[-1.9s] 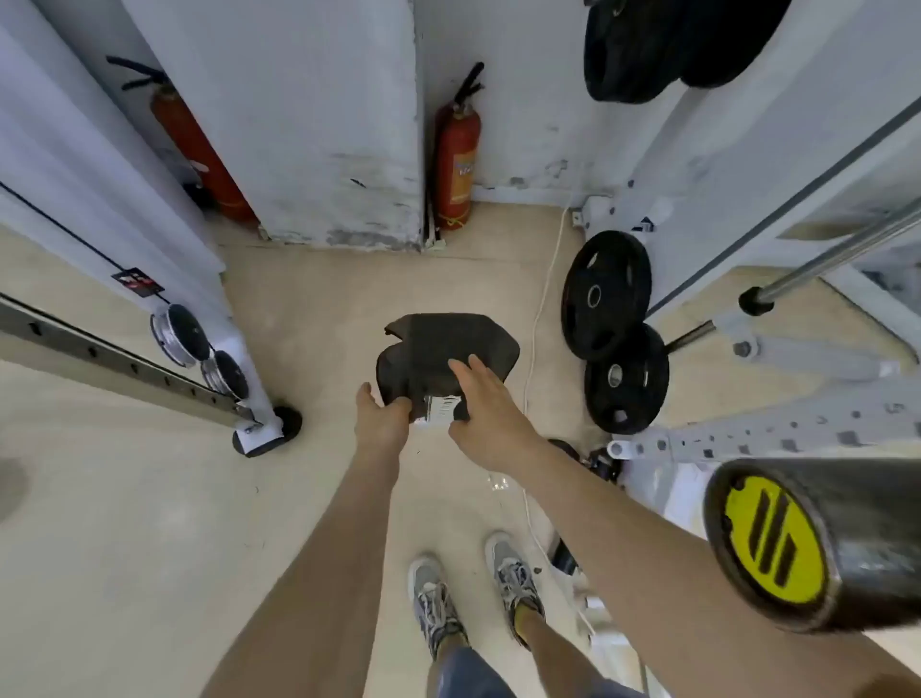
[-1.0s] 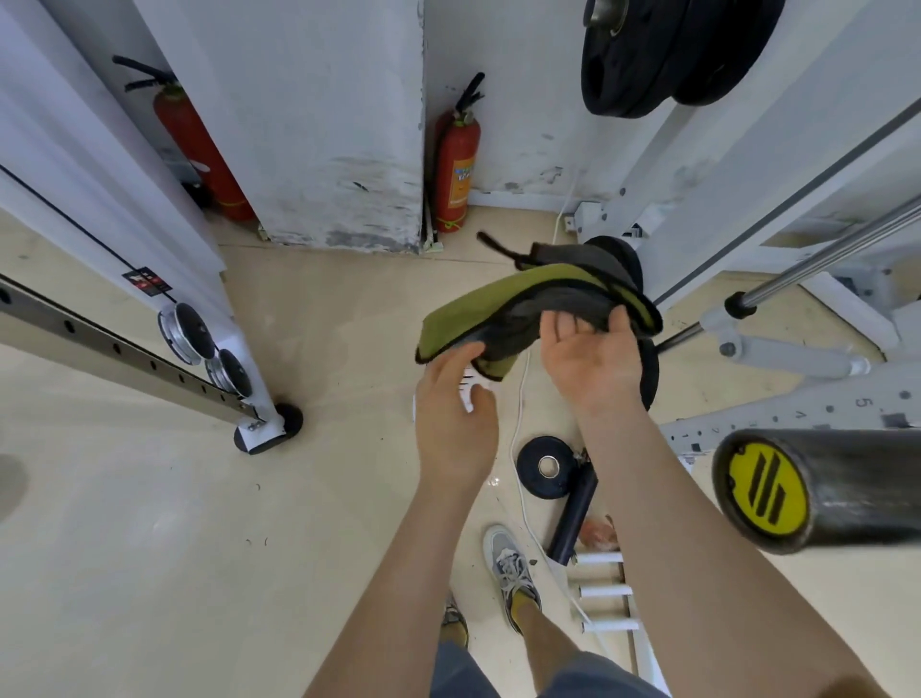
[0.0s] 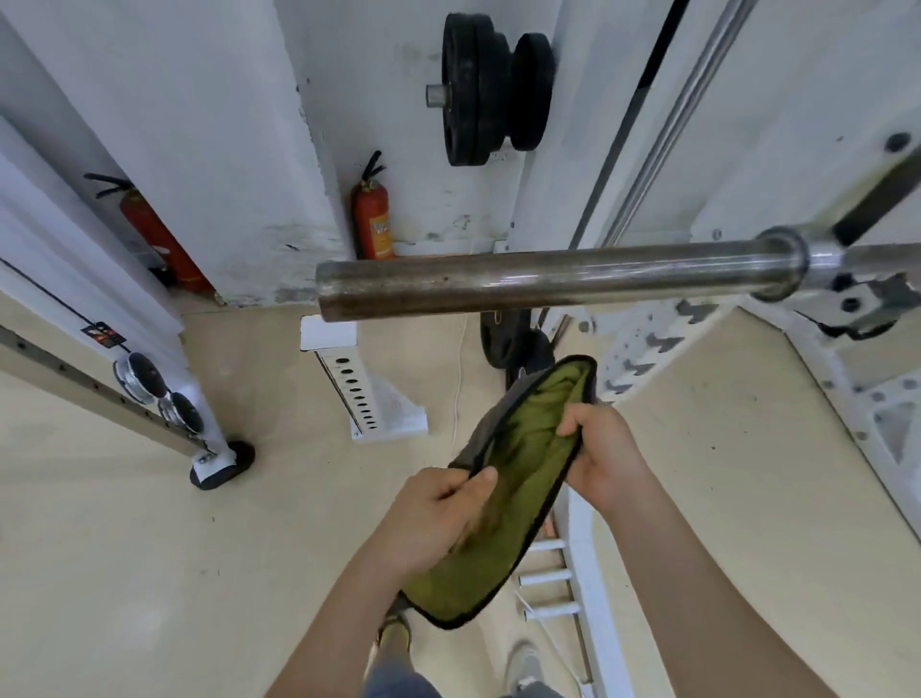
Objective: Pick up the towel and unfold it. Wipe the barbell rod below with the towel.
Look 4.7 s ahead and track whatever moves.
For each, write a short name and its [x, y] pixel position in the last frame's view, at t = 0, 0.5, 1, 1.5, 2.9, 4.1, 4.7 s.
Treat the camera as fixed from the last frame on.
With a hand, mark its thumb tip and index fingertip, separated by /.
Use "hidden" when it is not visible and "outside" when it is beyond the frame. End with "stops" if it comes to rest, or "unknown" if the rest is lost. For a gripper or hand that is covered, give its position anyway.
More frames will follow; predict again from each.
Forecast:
green and gray towel: [511, 482] [730, 554] outside outside outside outside outside
left hand: [499, 467]/[467, 523] [546, 403]/[534, 456] outside outside outside outside outside
right hand: [559, 438]/[534, 400] [886, 433]/[790, 469] outside outside outside outside outside

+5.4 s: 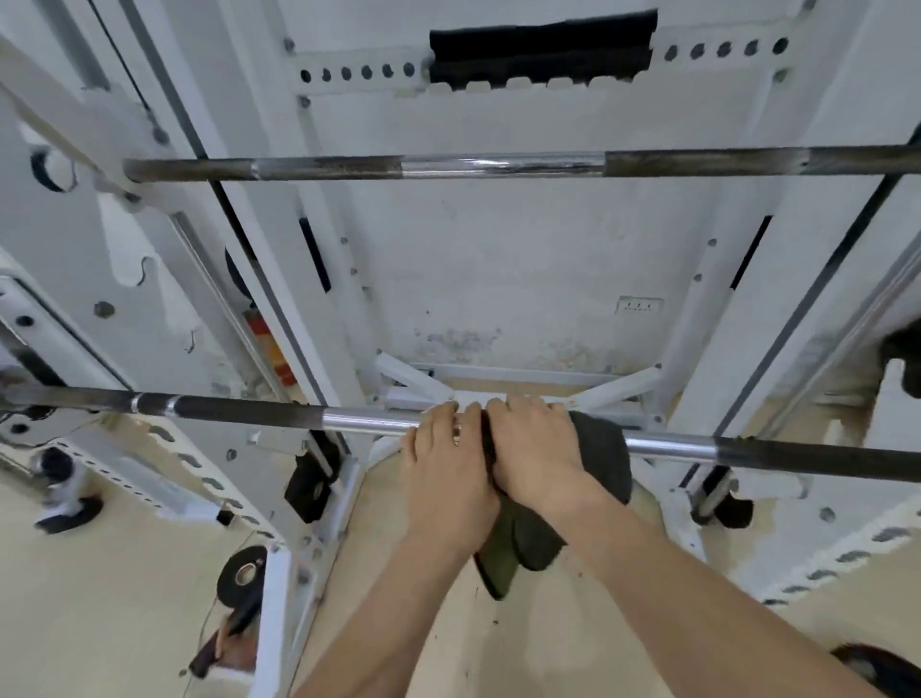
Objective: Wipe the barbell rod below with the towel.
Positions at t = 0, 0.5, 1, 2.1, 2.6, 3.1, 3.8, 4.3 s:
green and gray towel: [554, 482] [666, 514] [650, 478] [564, 466] [636, 451] [636, 496] [366, 459] [264, 450]
left hand: [481, 467]/[475, 414] [604, 478]/[579, 417] [624, 404]/[607, 412] [623, 461]/[611, 434] [554, 445]/[575, 414] [614, 460]/[599, 412] [336, 425]/[348, 397] [243, 422]/[255, 395]
right hand: [497, 435]/[494, 413] [567, 439]/[568, 444] [677, 415]/[688, 447] [674, 409]/[683, 448] [679, 325]/[652, 321] [638, 471]/[628, 449] [344, 438]/[376, 413] [233, 433]/[256, 416]

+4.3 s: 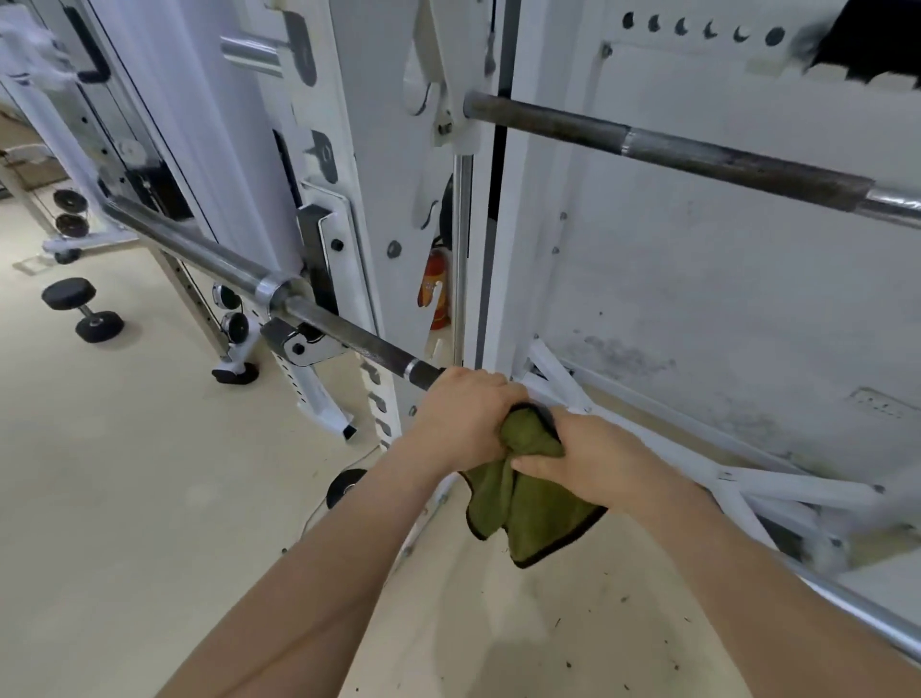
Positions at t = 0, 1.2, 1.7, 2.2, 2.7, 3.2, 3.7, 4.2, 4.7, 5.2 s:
green and gray towel: [528, 482] [367, 374] [519, 457] [474, 314] [460, 414] [339, 378] [478, 430] [740, 576] [735, 580] [757, 574]
left hand: [508, 436]/[525, 407] [346, 356]/[354, 314] [505, 439]/[543, 404] [421, 130]/[456, 124] [378, 382]/[396, 366] [283, 346]/[307, 318] [468, 434]/[484, 395] [718, 593]/[751, 563] [701, 553]/[693, 537] [716, 590]/[718, 557]
right hand: [510, 455]/[526, 437] [374, 356]/[386, 326] [519, 452]/[524, 439] [542, 291]/[535, 300] [443, 388]/[472, 363] [326, 336]/[349, 329] [488, 406]/[501, 402] [767, 617]/[824, 600] [757, 569]/[767, 545] [776, 603]/[812, 581]

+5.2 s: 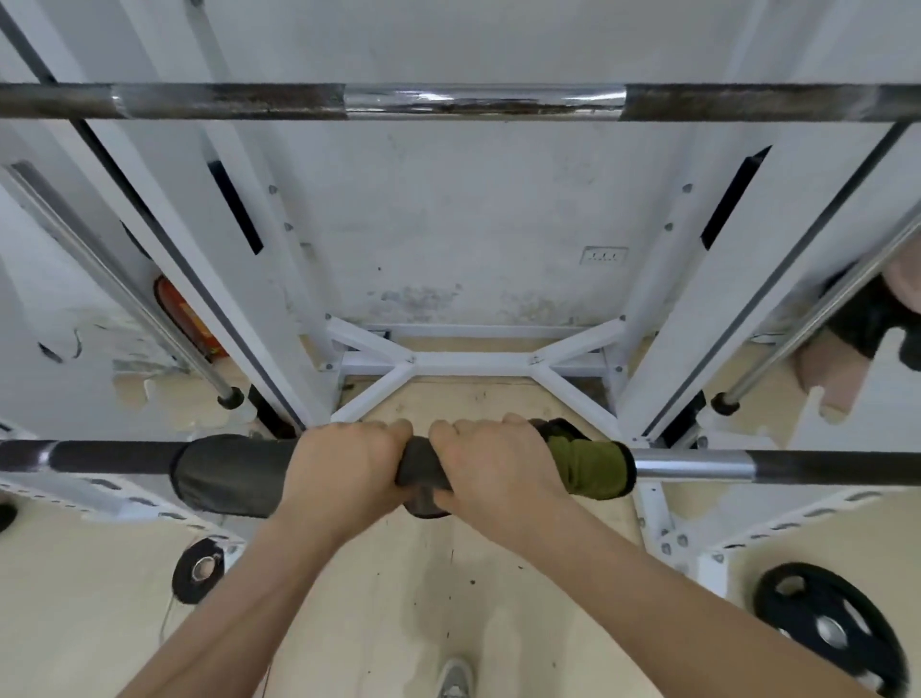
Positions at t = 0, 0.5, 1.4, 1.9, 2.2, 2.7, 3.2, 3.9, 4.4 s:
green and gray towel: [417, 468] [763, 475] [889, 482] outside outside outside outside outside outside
left hand: [403, 497]/[379, 474] [798, 459]/[776, 444] outside/[883, 451] outside outside outside outside outside outside
right hand: [435, 484]/[450, 451] [828, 494]/[834, 444] outside outside outside outside outside outside outside

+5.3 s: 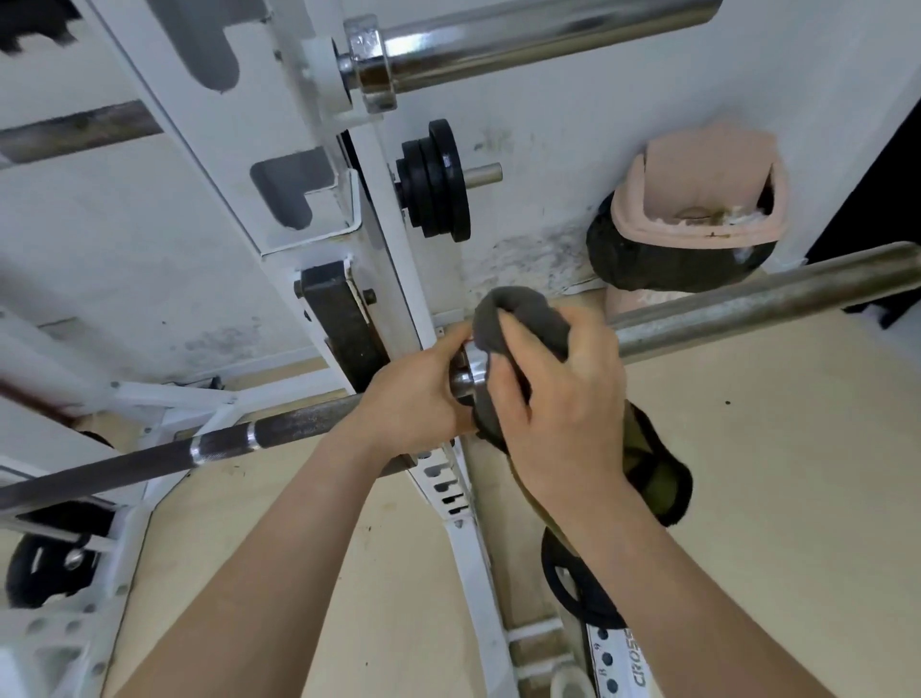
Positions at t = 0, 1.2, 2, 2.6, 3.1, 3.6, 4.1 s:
green and gray towel: [554, 396] [626, 386] [842, 323] [646, 332] [744, 316] [698, 348] [648, 374]
left hand: [489, 409]/[486, 332] [477, 403]/[475, 302] [639, 401]/[642, 318] [559, 391]/[528, 331] [520, 392]/[491, 325] [521, 352]/[499, 320] [525, 347]/[509, 326]
right hand: [504, 355]/[507, 320] [655, 283]/[664, 289] [885, 236]/[881, 234] [535, 302]/[541, 328] [636, 268]/[643, 307] [691, 245]/[699, 297] [658, 255]/[679, 297]

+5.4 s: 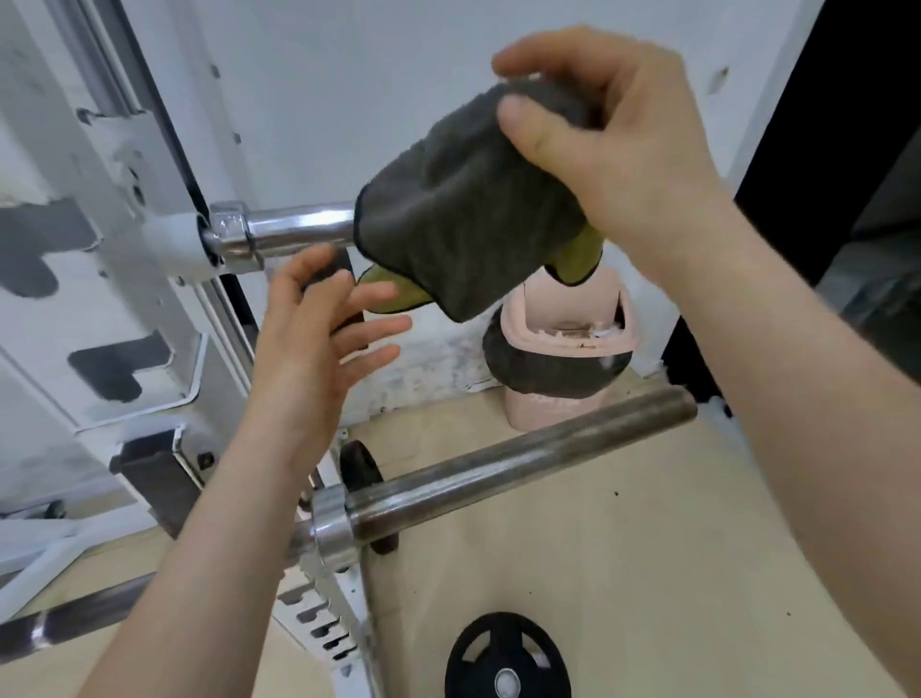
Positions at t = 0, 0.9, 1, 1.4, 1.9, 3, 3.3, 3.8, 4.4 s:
green and gray towel: [475, 209] [620, 432] [664, 423] [636, 417] hidden [411, 591] [383, 519] [515, 478] [600, 464]
left hand: [343, 275]/[343, 249] [454, 466]/[420, 480] [489, 486]/[446, 465] [479, 509]/[462, 488] [376, 475]/[364, 486] [358, 505]/[360, 467] [288, 481]/[315, 467] [365, 510]/[356, 469] [364, 516]/[351, 475]
right hand: [508, 104]/[505, 61] [581, 406]/[588, 426] [627, 389]/[621, 402] [694, 405]/[685, 394] unknown

